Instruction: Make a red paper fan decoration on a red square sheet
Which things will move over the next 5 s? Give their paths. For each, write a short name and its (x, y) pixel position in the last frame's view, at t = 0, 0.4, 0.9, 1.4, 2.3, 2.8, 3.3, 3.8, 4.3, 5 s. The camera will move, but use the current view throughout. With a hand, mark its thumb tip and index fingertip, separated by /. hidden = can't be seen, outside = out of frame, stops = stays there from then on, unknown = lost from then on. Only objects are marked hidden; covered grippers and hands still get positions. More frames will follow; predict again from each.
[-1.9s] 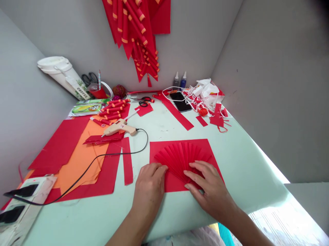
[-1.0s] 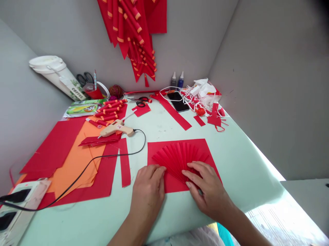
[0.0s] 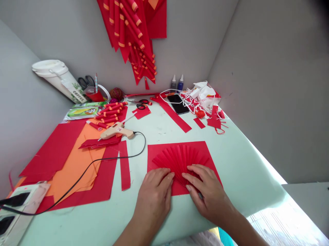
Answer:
red sheet with pleated paper fan: (181, 167) (181, 167) (181, 167) (181, 167) (181, 167) (181, 167) (181, 167) (181, 167) (181, 168) (174, 170)
left hand: (168, 182)/(176, 174) (167, 182)/(176, 175) (151, 174)/(152, 166) (155, 173)/(156, 177) (141, 167)/(142, 172) unknown

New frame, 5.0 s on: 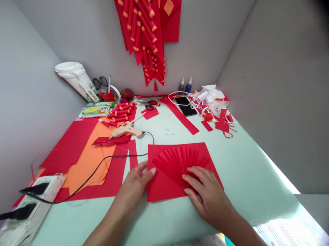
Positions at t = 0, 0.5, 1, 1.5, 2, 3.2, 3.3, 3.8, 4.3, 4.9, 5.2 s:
red sheet with pleated paper fan: (182, 170) (180, 169) (180, 169) (180, 169) (180, 169) (180, 169) (180, 169) (183, 175) (172, 152) (155, 133) (152, 136)
left hand: (159, 166)/(158, 160) (161, 180)/(166, 169) (166, 183)/(171, 173) (166, 183)/(171, 173) (169, 193)/(182, 183) (144, 169)/(142, 162) (142, 169)/(141, 161) (139, 171)/(139, 162) (108, 161)/(124, 152) (151, 156)/(156, 160) (148, 156)/(156, 163)
right hand: (190, 188)/(183, 177) (187, 189)/(181, 178) (187, 188)/(181, 177) (189, 188)/(184, 175) (196, 182)/(190, 171) (226, 156)/(218, 154) (224, 157)/(216, 154) (214, 159)/(205, 156) (208, 131)/(207, 128) (192, 116)/(191, 114) (186, 127)/(180, 123)

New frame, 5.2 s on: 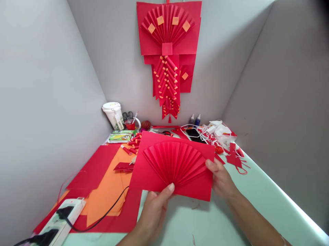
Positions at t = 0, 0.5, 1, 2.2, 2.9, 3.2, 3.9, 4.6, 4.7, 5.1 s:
red sheet with pleated paper fan: (173, 165) (173, 166) (173, 166) (179, 170) (179, 177) (175, 178) (178, 174) (212, 142) (215, 140) (219, 139)
left hand: (174, 184)/(180, 192) (174, 185)/(169, 207) (175, 184)/(178, 197) unknown
right hand: (206, 159)/(199, 154) (195, 166)/(191, 163) (195, 165)/(191, 162) (206, 163)/(206, 153) (200, 157)/(198, 154) (190, 183)/(185, 180) (195, 192)/(182, 179) (226, 149)/(225, 141) (230, 147)/(230, 140) (235, 146)/(233, 139)

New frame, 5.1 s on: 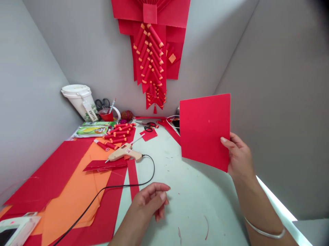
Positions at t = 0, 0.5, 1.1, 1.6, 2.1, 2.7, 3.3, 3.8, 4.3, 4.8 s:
red sheet with pleated paper fan: (206, 131) (186, 149) (180, 159) (183, 152) (193, 139) (176, 185) (173, 195) stops
left hand: (166, 191)/(170, 192) (155, 180)/(157, 182) (155, 180)/(158, 184) (155, 183)/(158, 183) (163, 202)/(162, 181) (134, 188)/(142, 173) (135, 185)/(137, 185) (147, 182)/(144, 184) (148, 184)/(146, 183) (170, 208)/(175, 202)
right hand: (221, 138)/(219, 131) (206, 146)/(199, 140) (198, 152)/(192, 145) (201, 151)/(196, 144) (209, 150)/(208, 140) (202, 198)/(187, 189) (192, 178)/(185, 172) (189, 170)/(188, 167) (184, 180)/(181, 177) (186, 183)/(177, 183)

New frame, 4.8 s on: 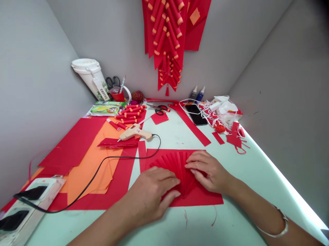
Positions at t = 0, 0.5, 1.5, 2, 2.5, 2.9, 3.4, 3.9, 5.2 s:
left hand: (177, 192)/(183, 186) (175, 192)/(181, 188) (178, 195)/(185, 185) (176, 195)/(183, 184) (174, 188)/(180, 178) (162, 166)/(165, 162) (157, 163)/(161, 156) (160, 166)/(163, 160) (163, 169)/(167, 164)
right hand: (195, 170)/(185, 169) (193, 171)/(184, 170) (196, 167)/(187, 164) (194, 169)/(185, 166) (209, 144)/(204, 144) (206, 155)/(202, 153) (196, 224)/(193, 225) (195, 215)/(194, 221) (177, 228)/(173, 223)

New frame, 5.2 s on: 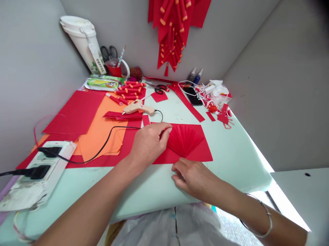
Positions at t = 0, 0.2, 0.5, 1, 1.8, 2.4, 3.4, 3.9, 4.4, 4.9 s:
curved red paper sliver: (207, 166) (207, 166) (207, 166) (207, 166) hidden hidden (202, 168) (192, 169) hidden hidden
right hand: (178, 175)/(175, 172) (179, 170)/(177, 174) (189, 184)/(186, 186) (186, 181)/(183, 185) (211, 171)/(209, 174) (211, 172)/(210, 169) (208, 167)/(205, 168) (201, 169)/(199, 172) (198, 170)/(198, 175) (191, 170)/(191, 174)

